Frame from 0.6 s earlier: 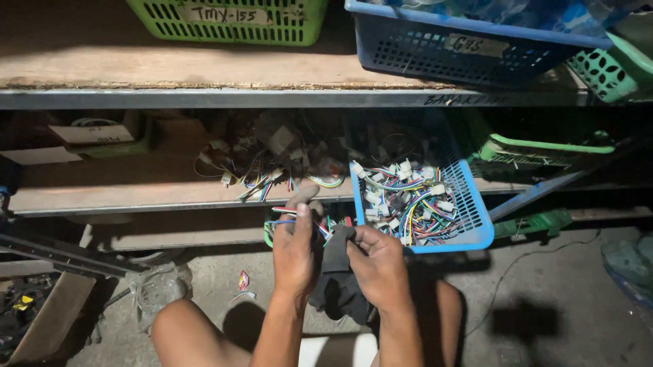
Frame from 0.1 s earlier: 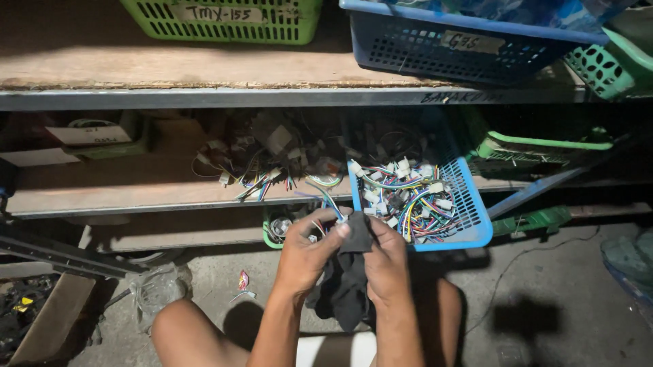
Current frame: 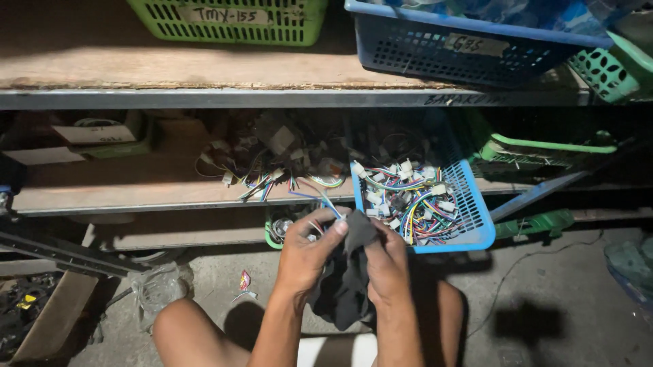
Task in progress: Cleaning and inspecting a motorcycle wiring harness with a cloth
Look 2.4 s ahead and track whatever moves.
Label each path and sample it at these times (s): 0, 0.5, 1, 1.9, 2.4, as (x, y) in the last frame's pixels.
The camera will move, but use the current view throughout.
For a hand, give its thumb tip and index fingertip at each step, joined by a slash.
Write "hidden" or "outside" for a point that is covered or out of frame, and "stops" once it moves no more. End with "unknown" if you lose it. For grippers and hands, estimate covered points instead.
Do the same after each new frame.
multicolored wiring harness with white connector: (330, 215) (340, 219) (314, 209) (293, 200) (310, 205)
dark gray cloth: (345, 271) (346, 273) (338, 265) (323, 276) (354, 250)
left hand: (343, 228)/(349, 217) (346, 243)/(350, 222) (323, 225)/(326, 216) (302, 215)/(302, 203) (314, 228)/(319, 214)
right hand: (360, 232)/(353, 219) (386, 218)/(365, 222) (332, 264)/(333, 235) (333, 253)/(342, 276) (369, 265)/(364, 253)

